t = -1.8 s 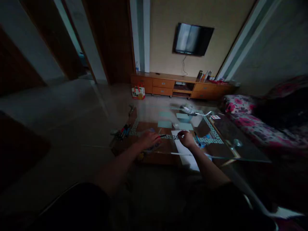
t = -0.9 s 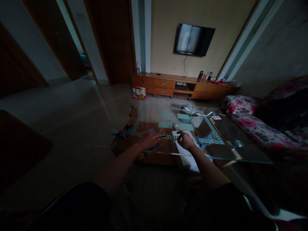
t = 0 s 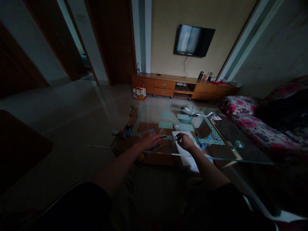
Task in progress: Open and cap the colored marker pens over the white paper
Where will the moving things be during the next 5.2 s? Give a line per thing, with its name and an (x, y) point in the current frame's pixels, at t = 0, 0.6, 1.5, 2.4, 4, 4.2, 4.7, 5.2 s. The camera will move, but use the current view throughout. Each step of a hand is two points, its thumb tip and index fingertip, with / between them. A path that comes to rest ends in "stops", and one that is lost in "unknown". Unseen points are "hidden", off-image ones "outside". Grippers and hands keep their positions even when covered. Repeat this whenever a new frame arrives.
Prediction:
right hand: (179, 141)/(177, 137) (170, 137)/(168, 134) (165, 141)/(166, 143) (168, 140)/(168, 139) (169, 138)/(168, 137) (169, 138)/(167, 138) (170, 139)/(167, 135) (170, 132)/(171, 130)

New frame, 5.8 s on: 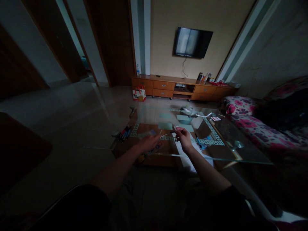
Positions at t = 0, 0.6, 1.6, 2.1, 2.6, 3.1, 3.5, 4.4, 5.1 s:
right hand: (177, 131)/(177, 129) (176, 137)/(173, 133) (176, 139)/(174, 133) (175, 136)/(173, 128) (168, 141)/(164, 132) (167, 141)/(165, 134) (168, 141)/(165, 134) (173, 136)/(172, 130) (174, 135)/(173, 132)

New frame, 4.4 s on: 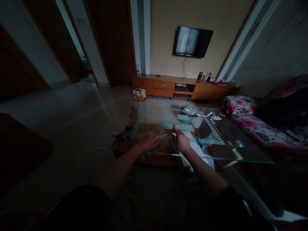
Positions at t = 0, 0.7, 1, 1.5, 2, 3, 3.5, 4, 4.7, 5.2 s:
thin white pen refill: (165, 135) (165, 136) (165, 136) (164, 136) (165, 135) (165, 135) (163, 131) (165, 131) (166, 130) (171, 127)
right hand: (173, 136)/(172, 130) (174, 134)/(173, 132) (175, 135)/(173, 130) (176, 133)/(175, 129) (172, 140)/(171, 135) (174, 137)/(173, 133) (166, 142)/(160, 136) (164, 144)/(159, 134) (168, 141)/(163, 131) (167, 139)/(166, 131)

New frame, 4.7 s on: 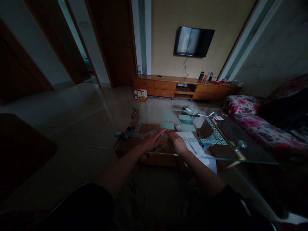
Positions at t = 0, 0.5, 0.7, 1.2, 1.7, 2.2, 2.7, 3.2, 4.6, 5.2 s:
thin white pen refill: (168, 130) (173, 126) (172, 127) (169, 135) (171, 138) stops
left hand: (160, 138)/(165, 130) (161, 139)/(164, 129) (161, 139)/(164, 130) (161, 139)/(165, 130) (161, 139)/(165, 131) (162, 141)/(166, 132) (164, 142)/(167, 132) (158, 134)/(160, 127) (155, 133)/(159, 129) (156, 137)/(155, 138)
right hand: (169, 140)/(165, 131) (169, 139)/(168, 131) (169, 139)/(167, 132) (169, 145)/(166, 144) (170, 145)/(167, 144) (167, 138)/(165, 139) (165, 140)/(165, 139) (166, 139)/(166, 137) (165, 140)/(165, 138) (167, 138)/(168, 138)

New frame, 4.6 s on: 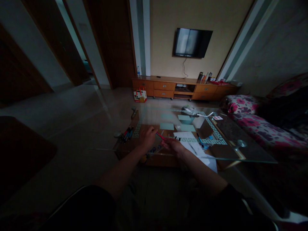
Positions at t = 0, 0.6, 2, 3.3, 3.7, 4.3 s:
left hand: (155, 134)/(158, 130) (156, 138)/(155, 139) (167, 146)/(162, 146) (162, 146)/(169, 140) (163, 146)/(171, 142) (164, 147)/(165, 149)
right hand: (165, 140)/(164, 139) (166, 139)/(167, 139) (169, 143)/(166, 142) (176, 159)/(174, 158) stops

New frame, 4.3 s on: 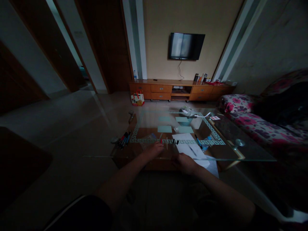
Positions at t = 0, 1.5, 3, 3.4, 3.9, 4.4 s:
red marker pen: (162, 142) (173, 142) (174, 143) (175, 144) (171, 147) (170, 149)
left hand: (162, 151)/(164, 152) (170, 151)/(172, 150) (172, 154)/(174, 153) (171, 153)/(175, 153) (167, 151)/(174, 144) (170, 155)/(172, 154)
right hand: (175, 163)/(173, 163) (172, 150)/(170, 149) (173, 150)/(172, 150) (174, 148)/(174, 149) (173, 148)/(172, 150) (175, 145)/(175, 144)

